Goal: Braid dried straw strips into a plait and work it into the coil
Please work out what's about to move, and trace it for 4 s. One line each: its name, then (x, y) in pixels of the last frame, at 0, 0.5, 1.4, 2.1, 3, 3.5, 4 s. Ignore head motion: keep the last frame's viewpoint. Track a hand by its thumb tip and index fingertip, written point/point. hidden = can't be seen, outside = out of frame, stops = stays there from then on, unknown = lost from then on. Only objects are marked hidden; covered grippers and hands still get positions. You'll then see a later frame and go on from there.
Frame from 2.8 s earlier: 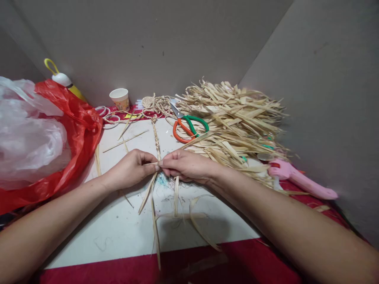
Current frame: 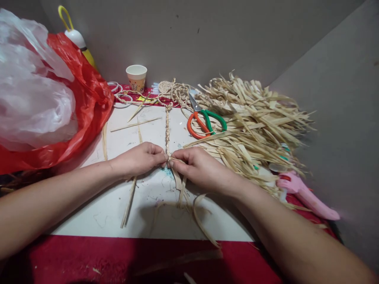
braided straw plait: (168, 148) (166, 147) (169, 149) (165, 147) (164, 148) (160, 153) (165, 150)
left hand: (170, 159)/(165, 167) (169, 161)/(165, 169) (172, 162)/(167, 168) (170, 160)/(163, 166) (170, 164)/(161, 169) (168, 169)/(160, 173) (172, 166)/(159, 169)
right hand: (170, 163)/(180, 173) (177, 162)/(182, 171) (169, 181)/(172, 188) (189, 108)/(194, 126) unknown

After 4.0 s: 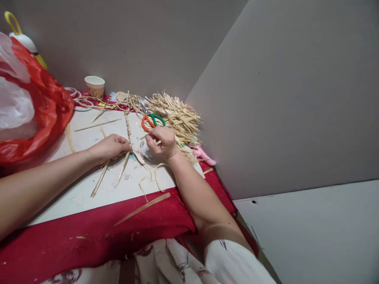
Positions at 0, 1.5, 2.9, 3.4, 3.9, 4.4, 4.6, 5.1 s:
braided straw plait: (130, 139) (129, 137) (130, 141) (130, 139) (125, 136) (115, 129) (114, 131) (122, 128)
wide tapered straw strip: (144, 207) (144, 207) hidden (183, 100) (178, 27) (124, 35) (125, 46) (141, 64)
left hand: (136, 149)/(127, 152) (133, 148)/(128, 152) (134, 149)/(128, 153) (134, 148)/(130, 153) (131, 146)/(128, 150) (127, 140)/(124, 141) (126, 140)/(123, 141) (131, 141)/(125, 144)
right hand: (145, 138)/(148, 141) (170, 131)/(166, 126) (142, 219)/(143, 222) (181, 88)/(188, 95) (179, 4)/outside (124, 30)/(122, 40) (123, 44)/(119, 51) (146, 53)/(141, 56)

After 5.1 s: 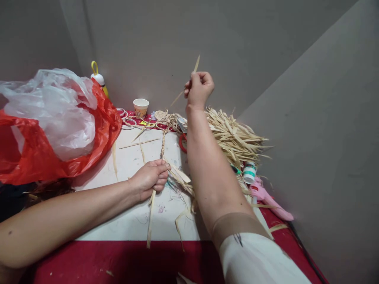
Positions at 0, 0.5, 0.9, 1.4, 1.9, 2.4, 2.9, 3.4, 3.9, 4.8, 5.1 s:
wide tapered straw strip: (189, 82) (275, 46) (198, 62) (201, 78) (255, 91) (217, 217) (240, 180) hidden hidden (216, 176) (189, 188)
right hand: (198, 72)/(191, 75) (247, 28)/(221, 53) (209, 33)/(190, 44) (216, 68)/(206, 68) (259, 48)/(262, 68) (192, 202)/(200, 206) (233, 177)/(230, 172) (210, 160)/(205, 170) (178, 178)/(180, 197) (221, 182)/(204, 179) (196, 214)/(183, 203)

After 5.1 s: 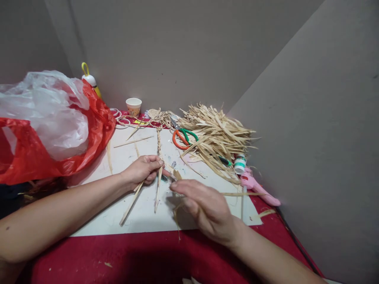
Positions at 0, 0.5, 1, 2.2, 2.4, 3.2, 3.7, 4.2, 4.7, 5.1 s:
braided straw plait: (159, 150) (158, 151) (160, 152) (164, 154) (164, 154) (163, 153) (162, 154) (161, 157) stops
wide tapered straw strip: (179, 179) (169, 205) (160, 190) hidden hidden hidden hidden hidden hidden hidden
left hand: (165, 162)/(161, 167) (165, 162)/(160, 166) (166, 163)/(162, 167) (165, 167)/(164, 172) (162, 166)/(157, 174) (164, 159)/(160, 169) (163, 168)/(165, 174) (160, 165)/(158, 175) (163, 168)/(158, 175) (162, 169)/(155, 173)
right hand: (185, 202)/(172, 192) (163, 214)/(156, 211) (157, 218)/(150, 213) (163, 166)/(170, 174) (163, 167)/(169, 175) (164, 166)/(167, 173) (163, 167)/(165, 174) (164, 169)/(164, 179) (166, 171)/(173, 179) (163, 180)/(166, 189)

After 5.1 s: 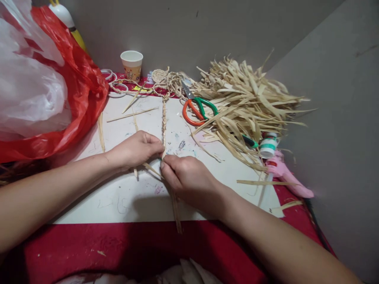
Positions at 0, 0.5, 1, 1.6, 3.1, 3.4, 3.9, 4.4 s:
left hand: (164, 151)/(154, 157) (168, 148)/(159, 154) (168, 146)/(160, 152) (166, 153)/(166, 162) (168, 157)/(168, 160) (165, 154)/(164, 162) (167, 153)/(162, 160) (166, 154)/(159, 162)
right hand: (164, 165)/(168, 176) (167, 184)/(182, 199) (165, 148)/(168, 159) (166, 150)/(178, 161) (164, 153)/(168, 161) (164, 151)/(168, 164) (166, 156)/(171, 167) (164, 164)/(177, 177)

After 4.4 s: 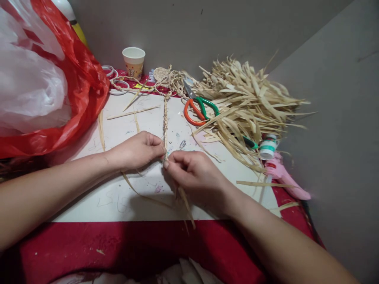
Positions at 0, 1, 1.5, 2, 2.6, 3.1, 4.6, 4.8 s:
left hand: (168, 153)/(161, 161) (172, 149)/(164, 156) (166, 153)/(160, 162) (159, 170)/(156, 170) (169, 142)/(163, 152) (172, 157)/(167, 167) (171, 156)/(166, 158) (172, 154)/(168, 155)
right hand: (165, 163)/(178, 176) (168, 146)/(172, 162) (168, 153)/(180, 164) (167, 153)/(185, 164) (168, 152)/(169, 162) (166, 153)/(170, 164) (165, 181)/(167, 188) (177, 183)/(196, 200)

